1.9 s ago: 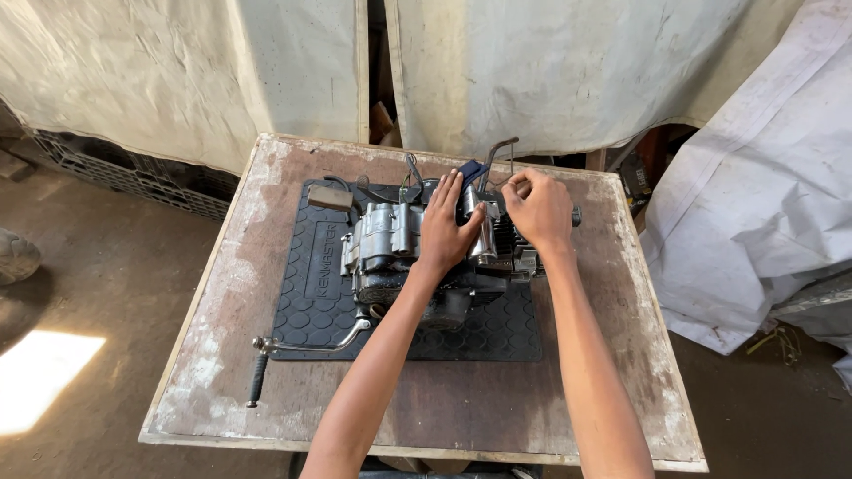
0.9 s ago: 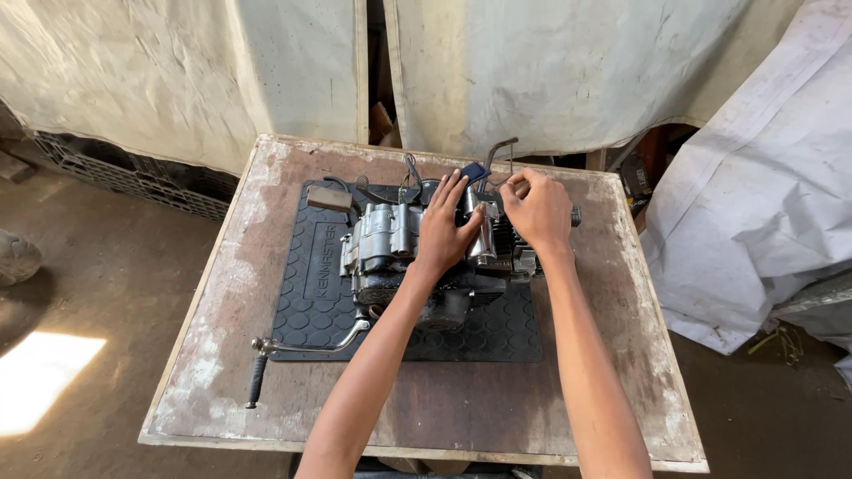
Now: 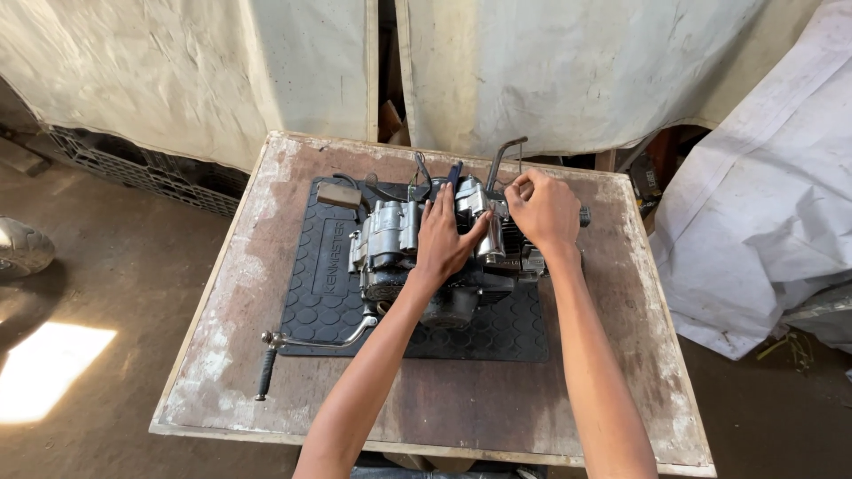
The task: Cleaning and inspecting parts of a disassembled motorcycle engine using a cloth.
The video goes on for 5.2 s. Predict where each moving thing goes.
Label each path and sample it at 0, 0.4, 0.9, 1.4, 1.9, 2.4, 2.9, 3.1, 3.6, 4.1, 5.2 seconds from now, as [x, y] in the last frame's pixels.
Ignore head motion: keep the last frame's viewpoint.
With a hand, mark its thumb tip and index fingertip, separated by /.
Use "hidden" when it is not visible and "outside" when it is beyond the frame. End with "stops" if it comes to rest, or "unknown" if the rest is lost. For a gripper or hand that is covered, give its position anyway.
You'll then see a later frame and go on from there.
dark blue cloth: [453, 177] [450, 185] [446, 185] [443, 192] [439, 196] [437, 199] [437, 196] [439, 197] [447, 207] stops
left hand: [492, 215]/[450, 182] [476, 224]/[450, 189] [453, 221]/[446, 188] [469, 235]/[442, 200] [457, 235]/[437, 203] [457, 238]/[434, 205] [454, 236]/[435, 204] [458, 239]/[436, 204] [464, 248]/[446, 211] [463, 244]/[447, 215] [449, 235]/[441, 214]
right hand: [516, 192]/[516, 192] [510, 192]/[511, 191] [504, 196]/[510, 194] [494, 211]/[504, 197] stops

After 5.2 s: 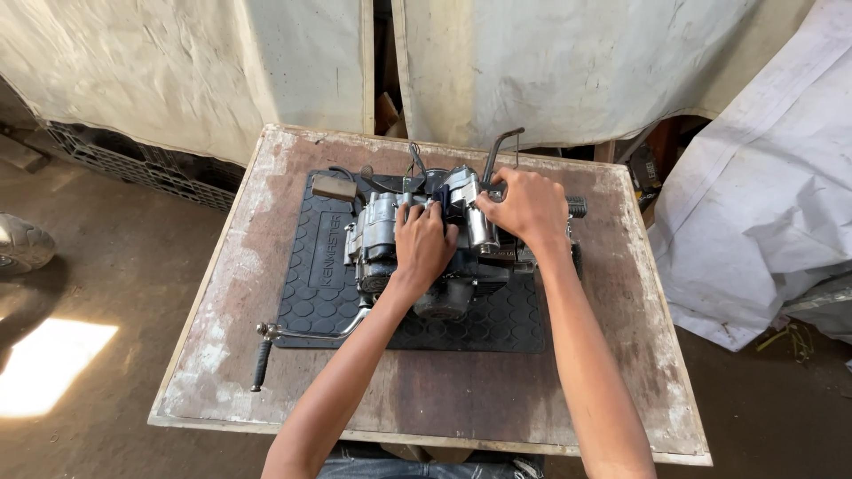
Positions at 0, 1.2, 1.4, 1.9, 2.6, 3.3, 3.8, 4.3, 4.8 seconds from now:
dark blue cloth: [438, 200] [451, 191] [441, 203] [422, 191] [425, 205] [427, 203] [419, 194] [422, 194] [425, 218]
left hand: [444, 225]/[435, 204] [450, 228]/[451, 189] [436, 246]/[442, 201] [439, 229]/[428, 200] [447, 257]/[430, 212] [454, 259]/[428, 213] [456, 244]/[428, 200] [460, 248]/[430, 203] [458, 268]/[429, 230]

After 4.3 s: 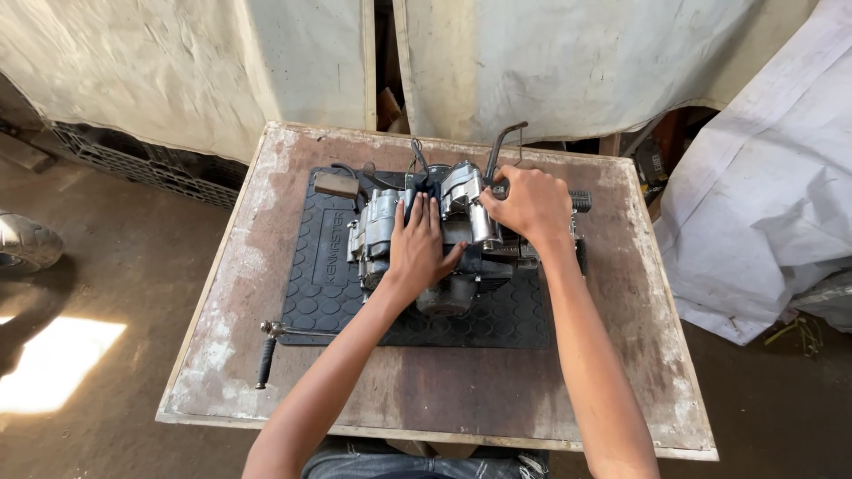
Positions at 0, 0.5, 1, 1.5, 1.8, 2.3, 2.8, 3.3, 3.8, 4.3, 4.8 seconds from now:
dark blue cloth: [425, 193] [427, 218] [423, 190] [426, 209] [422, 189] [427, 203] [427, 218] [421, 190] [427, 208] [426, 196] [426, 189]
left hand: [463, 247]/[432, 201] [461, 267]/[432, 229] [465, 241]/[432, 201] [461, 263]/[432, 220] [462, 239]/[433, 197] [460, 249]/[432, 213] [455, 269]/[433, 228] [458, 232]/[431, 196] [454, 259]/[433, 218] [455, 249]/[432, 208] [462, 233]/[433, 197]

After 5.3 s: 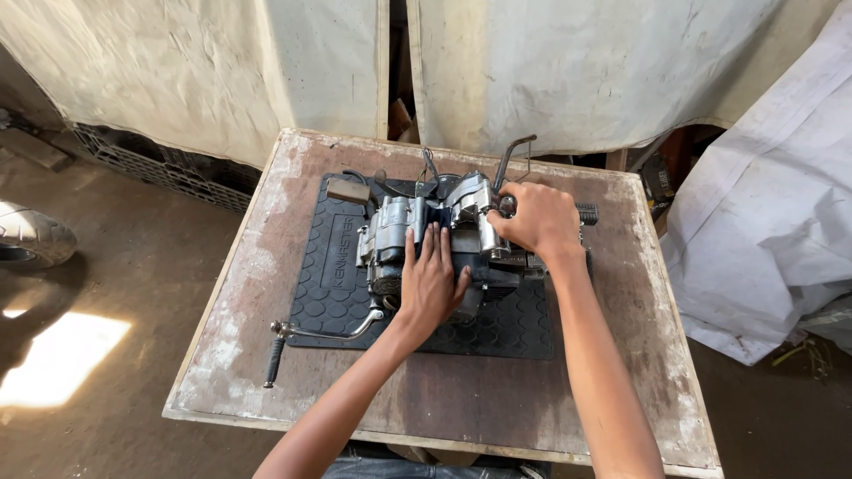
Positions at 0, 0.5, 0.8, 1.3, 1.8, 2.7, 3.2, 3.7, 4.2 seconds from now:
dark blue cloth: [438, 217] [437, 196] [438, 213] [434, 206] [435, 195] [438, 199] [439, 210] [438, 212] [439, 202]
left hand: [466, 269]/[444, 230] [462, 241]/[442, 207] [458, 258]/[443, 223] [460, 249]/[442, 218] [461, 229]/[443, 206] [460, 230]/[444, 207] [456, 248]/[445, 221] [453, 252]/[446, 223] [457, 235]/[447, 213]

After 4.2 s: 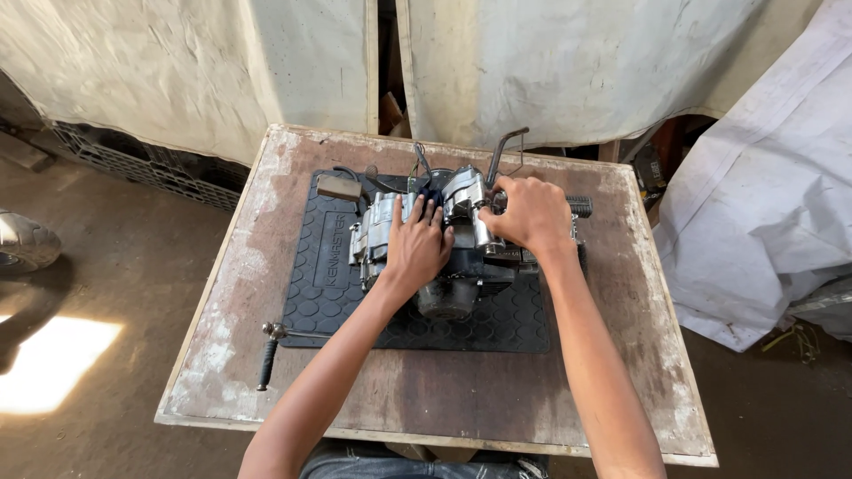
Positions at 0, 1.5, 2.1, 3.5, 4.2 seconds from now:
left hand: [449, 229]/[438, 208] [449, 245]/[439, 213] [450, 260]/[437, 223] [460, 255]/[437, 220] [459, 238]/[435, 204]

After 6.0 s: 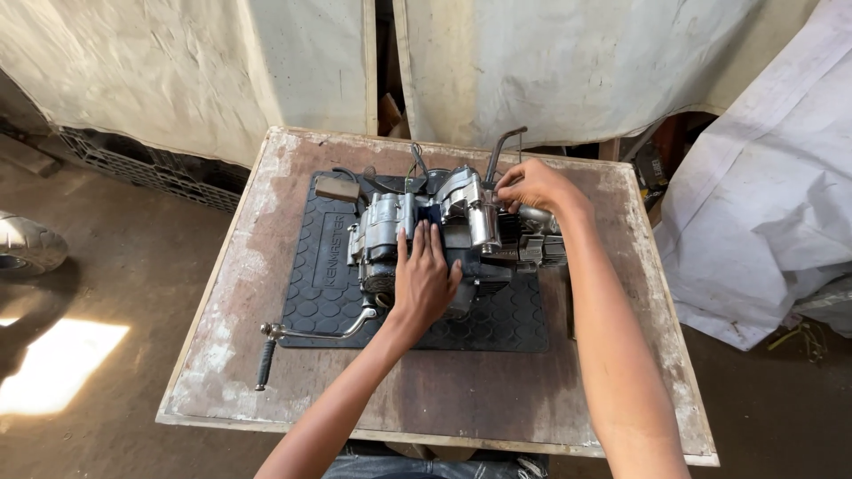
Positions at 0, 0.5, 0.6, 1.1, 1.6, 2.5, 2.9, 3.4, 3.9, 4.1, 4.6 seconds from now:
dark blue cloth: [427, 216] [425, 192] [426, 191] [427, 223] [426, 198] [419, 209] [417, 190] [414, 208] [416, 192] [411, 208] [403, 220]
left hand: [455, 263]/[433, 227] [450, 227]/[429, 195] [455, 231]/[431, 196] [456, 271]/[432, 234] [454, 246]/[433, 209] [436, 248]/[425, 219] [426, 228]/[418, 196] [414, 255]/[416, 215] [424, 231]/[420, 200] [411, 259]/[415, 218] [426, 233]/[392, 209]

